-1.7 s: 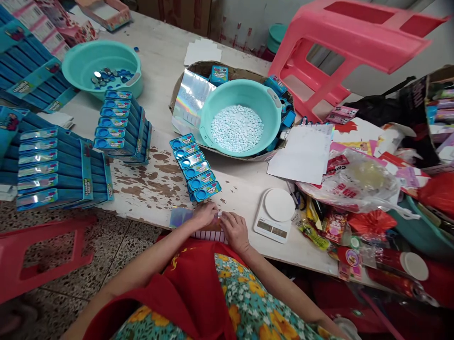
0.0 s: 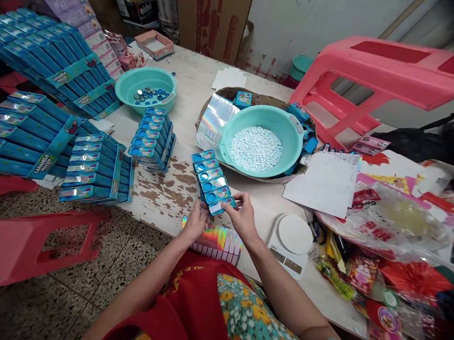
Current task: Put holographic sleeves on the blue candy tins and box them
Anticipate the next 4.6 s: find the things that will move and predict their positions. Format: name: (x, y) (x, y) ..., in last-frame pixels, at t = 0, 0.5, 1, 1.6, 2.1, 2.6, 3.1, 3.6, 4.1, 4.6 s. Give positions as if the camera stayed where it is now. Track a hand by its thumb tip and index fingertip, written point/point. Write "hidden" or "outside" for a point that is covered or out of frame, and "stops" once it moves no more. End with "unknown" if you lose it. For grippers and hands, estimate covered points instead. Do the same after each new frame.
holographic sticker sheet: (212, 239) (209, 240) (207, 238) (210, 240) (208, 239) (208, 239) (212, 239) (203, 239) (205, 239) (210, 242)
holographic sticker strip: hidden hidden hidden (226, 238) (211, 205) (214, 197) stops
left hand: (210, 209)/(207, 209) (218, 233)/(220, 227) (219, 225)/(218, 230) (220, 231)/(225, 229) (206, 210)/(202, 221) (208, 201)/(204, 208) (205, 223)/(205, 224) (214, 226)/(213, 230) (215, 224)/(214, 230) (211, 219)/(213, 223)
right hand: (226, 203)/(234, 200) (232, 226)/(232, 220) (228, 243)/(222, 233) (233, 242)/(235, 246) (220, 203)/(221, 204) (222, 194)/(228, 191) (239, 212)/(238, 210) (223, 236)/(218, 228) (220, 244)/(219, 245) (222, 212)/(224, 213)

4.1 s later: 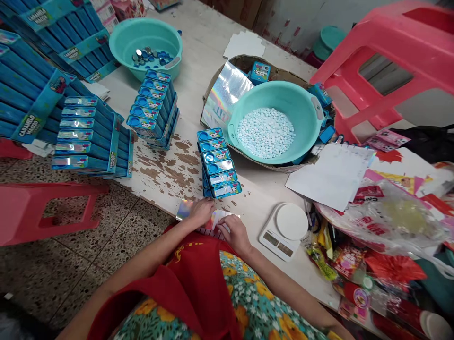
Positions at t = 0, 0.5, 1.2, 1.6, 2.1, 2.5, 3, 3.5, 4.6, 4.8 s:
holographic sticker strip: hidden (221, 191) (216, 168) stops
holographic sticker strip: hidden hidden hidden hidden hidden (215, 214) (210, 155) stops
left hand: (215, 206)/(214, 211) (216, 200)/(217, 205) (205, 176)/(203, 178) (210, 209)/(211, 208) (210, 205)/(209, 208) (210, 215)/(215, 211) (203, 157)/(202, 155) (199, 166)/(197, 168) (201, 202)/(205, 206) (203, 208)/(208, 205)
right hand: (220, 224)/(219, 225) (228, 194)/(230, 196) (229, 160)/(233, 161) (222, 212)/(222, 207) (214, 221)/(212, 220) (221, 216)/(225, 220) (219, 153)/(220, 155) (224, 149)/(228, 145) (209, 219)/(211, 222) (214, 208)/(217, 211)

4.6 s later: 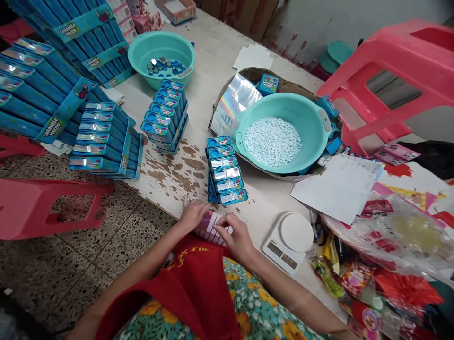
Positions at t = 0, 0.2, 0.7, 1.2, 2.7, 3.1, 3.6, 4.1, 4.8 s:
display box of blue candy tins: (226, 171) (226, 171) (226, 171) (226, 171) (226, 171) (226, 171) (225, 171) (166, 191) (160, 187)
holographic sticker strip: (214, 222) (217, 215) (214, 150) (218, 149) stops
holographic sticker strip: hidden hidden hidden hidden (213, 181) (211, 144) (159, 161) stops
left hand: (207, 207)/(210, 211) (211, 214)/(215, 210) (207, 152)/(206, 149) (201, 172)/(200, 171) (208, 180)/(210, 184) (204, 140)/(204, 138) (207, 148)/(208, 144) (153, 172)/(168, 175) (205, 213)/(206, 206)
right hand: (216, 225)/(217, 229) (223, 215)/(226, 218) (222, 147)/(224, 150) (242, 148)/(243, 148) (219, 174)/(222, 178) (217, 137)/(220, 140) (239, 148)/(230, 142) (169, 174)/(179, 161) (222, 223)/(227, 213)

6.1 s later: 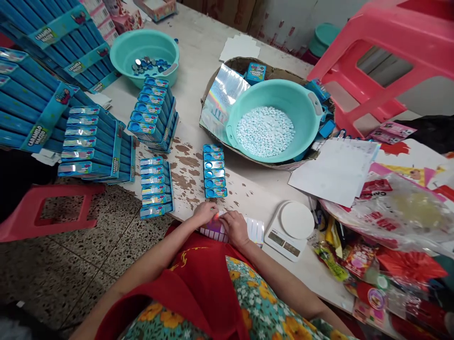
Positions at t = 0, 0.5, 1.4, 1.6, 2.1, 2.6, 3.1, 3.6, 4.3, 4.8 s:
holographic sticker strip: hidden hidden hidden hidden hidden (221, 213) (222, 209) (213, 216) (206, 212) (210, 194)
left hand: (216, 210)/(217, 213) (216, 209)/(216, 212) (215, 209)/(216, 210) (215, 209)/(217, 210) (216, 209)/(217, 211) (219, 208)/(220, 207) (217, 209)/(217, 213) (212, 214)/(211, 219) (203, 213)/(201, 216) (204, 195)/(204, 196)
right hand: (222, 219)/(221, 218) (223, 215)/(220, 214) (221, 214)/(218, 213) (223, 216)/(221, 216) (226, 215)/(224, 215) (231, 210)/(231, 209) (228, 211)/(227, 202) (231, 200)/(215, 208) (212, 208)/(214, 211) (219, 192)/(219, 195)

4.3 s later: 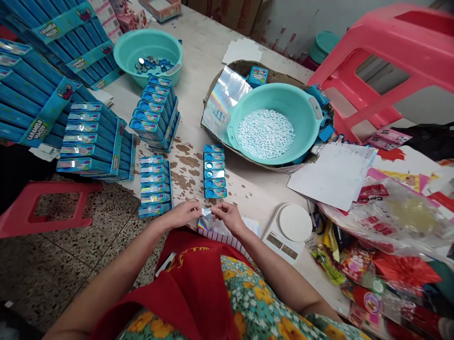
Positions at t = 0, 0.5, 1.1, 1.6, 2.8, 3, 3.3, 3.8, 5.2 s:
holographic sticker strip: (206, 212) (211, 194) (214, 191) stops
holographic sticker strip: hidden hidden hidden hidden hidden (210, 212) (212, 198) (210, 179) (211, 180)
left hand: (203, 213)/(201, 216) (205, 195)/(204, 196) (200, 193)/(202, 191) (204, 196)/(208, 191) (209, 209)/(210, 213) (208, 206)/(211, 207) (211, 201)/(211, 205) (202, 184)/(203, 180) (203, 208)/(206, 209)
right hand: (212, 208)/(213, 211) (219, 193)/(219, 196) (221, 191)/(228, 191) (219, 189)/(225, 191) (214, 223)/(212, 224) (218, 219)/(218, 220) (220, 197)/(220, 198) (219, 182)/(222, 181) (209, 221)/(209, 221)

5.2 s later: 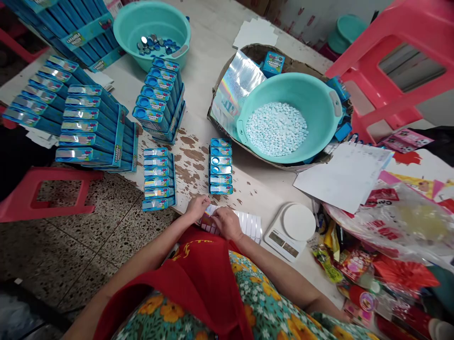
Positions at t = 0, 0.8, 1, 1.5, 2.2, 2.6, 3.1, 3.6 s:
holographic sticker strip: (211, 210) (217, 169) stops
holographic sticker strip: hidden hidden hidden hidden hidden (208, 206) (211, 205) (214, 172)
left hand: (207, 204)/(210, 205) (210, 170)/(211, 168) (212, 167)/(211, 166) (205, 195)/(206, 193) (206, 207)/(205, 204) (205, 206)/(205, 203) (206, 197)/(207, 191) (209, 172)/(208, 176)
right hand: (214, 217)/(213, 218) (224, 168)/(225, 171) (224, 167)/(227, 169) (237, 187)/(239, 185) (210, 214)/(205, 206) (209, 211)/(207, 212) (217, 207)/(220, 209) (220, 169)/(222, 172)

